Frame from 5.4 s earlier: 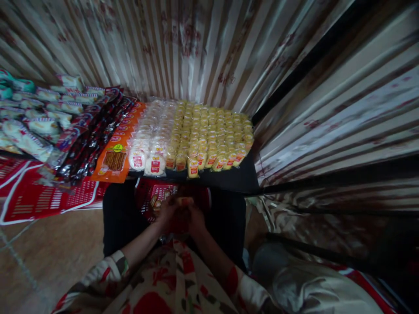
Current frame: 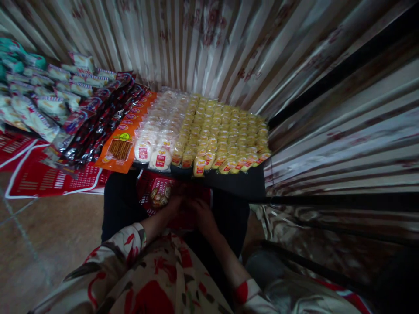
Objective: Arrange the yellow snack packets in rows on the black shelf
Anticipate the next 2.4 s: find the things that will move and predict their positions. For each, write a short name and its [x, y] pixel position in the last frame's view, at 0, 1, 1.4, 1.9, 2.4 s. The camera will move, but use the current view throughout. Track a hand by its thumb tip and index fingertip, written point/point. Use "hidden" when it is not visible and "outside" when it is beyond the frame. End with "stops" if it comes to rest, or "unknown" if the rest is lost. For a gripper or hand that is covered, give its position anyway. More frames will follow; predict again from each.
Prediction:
yellow snack packet: hidden [227, 197] [253, 188] [271, 169] [268, 162]
left hand: [189, 200]/[189, 198] [224, 205]/[217, 198] [239, 199]/[243, 193] unknown
right hand: [197, 210]/[188, 201] [238, 201]/[239, 193] [253, 192]/[258, 184] [269, 171]/[272, 164] [264, 165]/[267, 158]

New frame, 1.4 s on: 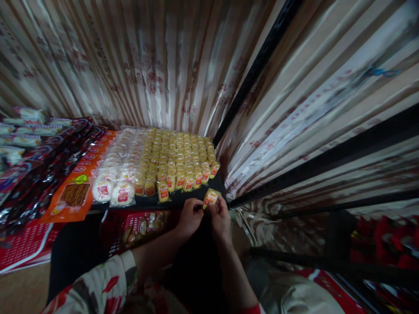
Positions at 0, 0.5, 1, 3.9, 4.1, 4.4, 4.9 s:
yellow snack packet: [210, 198] [221, 177] [217, 172] [214, 170] stops
right hand: [210, 202]/[215, 193] [219, 179]/[221, 173] [215, 175]/[218, 169] [216, 142]/[213, 145] [214, 141]/[211, 144] [212, 142]/[210, 143] [207, 139]/[206, 140]

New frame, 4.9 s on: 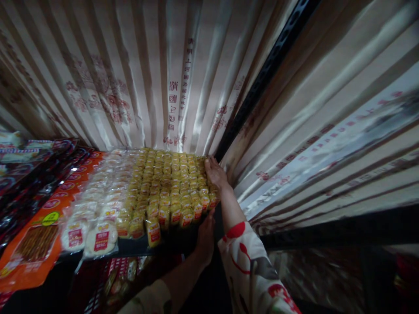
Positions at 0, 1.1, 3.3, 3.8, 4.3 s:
right hand: [204, 162]/[203, 160] [233, 188]/[224, 179] [219, 168]/[208, 164] stops

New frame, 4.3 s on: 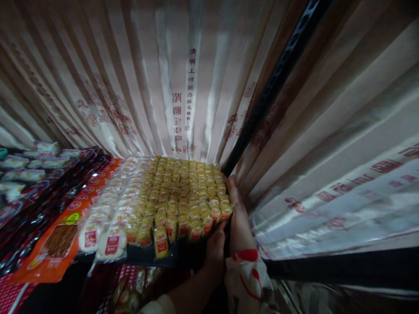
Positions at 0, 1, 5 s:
left hand: [219, 230]/[224, 222] [221, 232]/[228, 235] [182, 290]/[182, 268]

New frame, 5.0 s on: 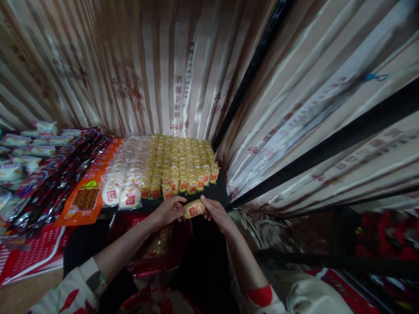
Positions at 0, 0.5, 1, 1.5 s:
yellow snack packet: [194, 208] [207, 181] [212, 151] [218, 141]
left hand: [191, 209]/[188, 203] [207, 189]/[204, 187] [212, 151]/[212, 150] [218, 142]/[220, 136]
right hand: [200, 196]/[200, 210] [214, 174]/[211, 181] [226, 159]/[223, 157] [220, 159]/[216, 156]

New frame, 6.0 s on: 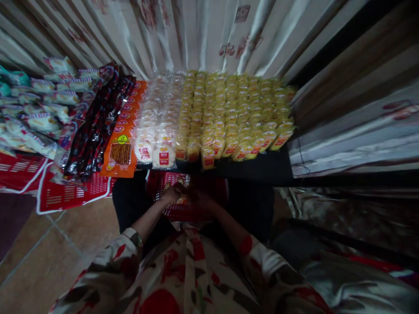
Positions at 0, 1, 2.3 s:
yellow snack packet: [183, 199] [248, 173] [310, 99]
left hand: [180, 195]/[182, 197] [242, 165]/[246, 153] [313, 93]/[317, 91]
right hand: [190, 201]/[187, 198] [271, 177]/[256, 167] [337, 102]/[302, 103]

